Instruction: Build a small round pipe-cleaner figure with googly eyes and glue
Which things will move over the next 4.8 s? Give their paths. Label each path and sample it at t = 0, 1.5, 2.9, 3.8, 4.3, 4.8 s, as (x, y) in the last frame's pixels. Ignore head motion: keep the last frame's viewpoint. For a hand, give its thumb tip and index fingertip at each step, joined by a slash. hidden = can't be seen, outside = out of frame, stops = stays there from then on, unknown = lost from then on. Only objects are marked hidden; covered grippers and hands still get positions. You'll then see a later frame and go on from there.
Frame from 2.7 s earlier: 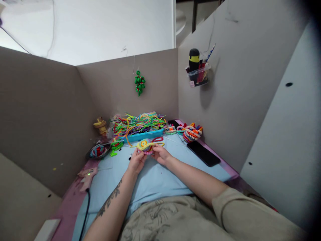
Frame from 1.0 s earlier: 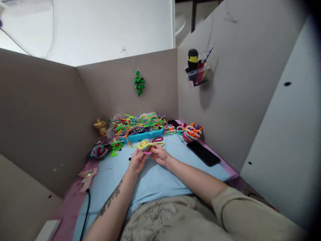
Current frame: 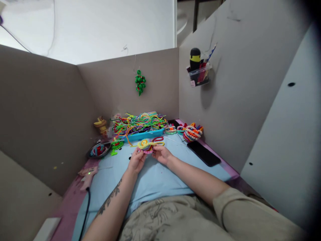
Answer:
right hand: (153, 148)/(152, 145) (151, 147)/(151, 145) (150, 150)/(153, 147) (150, 150)/(147, 151) stops

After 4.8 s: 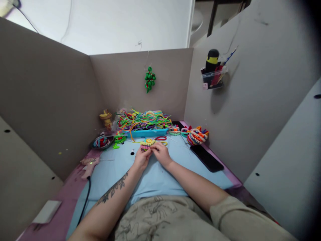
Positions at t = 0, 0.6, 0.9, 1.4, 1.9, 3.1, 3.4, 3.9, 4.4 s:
left hand: (151, 148)/(148, 144) (150, 149)/(148, 145) (151, 150)/(149, 145) (151, 149)/(149, 145) (147, 148)/(145, 144) (145, 145)/(147, 144) (144, 147)/(146, 145) (146, 149)/(147, 145) (147, 149)/(148, 145)
right hand: (152, 148)/(150, 148) (153, 147)/(151, 147) (153, 148)/(151, 146) (153, 147)/(151, 147) (156, 146)/(154, 144) (154, 147)/(151, 146) (153, 148)/(150, 148) (154, 146)/(151, 146) (154, 146)/(152, 146)

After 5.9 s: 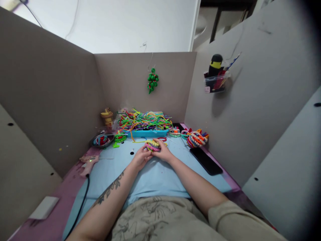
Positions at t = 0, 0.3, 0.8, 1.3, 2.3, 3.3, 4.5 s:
round multicolored pipe-cleaner figure: (152, 146) (153, 145) (147, 153) (147, 152) (148, 151) (146, 153) (146, 153)
small black googly eye: (132, 153) (132, 153) (132, 153) (138, 156) (147, 153) (124, 149) (140, 144)
left hand: (152, 152)/(151, 145) (148, 146)/(149, 148) (134, 152)/(133, 152) (139, 155)/(138, 155) (146, 154)/(145, 152) (133, 147)/(131, 145) (144, 149)/(143, 145)
right hand: (152, 152)/(153, 139) (153, 151)/(155, 140) (152, 156)/(146, 147) (151, 154)/(148, 144) (150, 153)/(149, 155) (146, 138)/(147, 138) (148, 147)/(144, 146)

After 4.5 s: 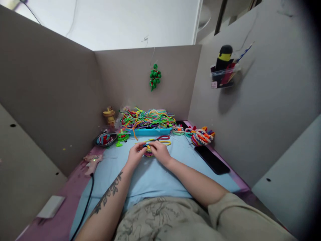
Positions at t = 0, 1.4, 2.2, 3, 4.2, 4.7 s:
left hand: (147, 148)/(146, 144) (147, 148)/(147, 148) (149, 148)/(149, 150) stops
right hand: (151, 146)/(147, 145) (151, 148)/(150, 150) (151, 148)/(150, 150) (152, 147)/(149, 147) (150, 149)/(151, 151) (150, 149)/(150, 150)

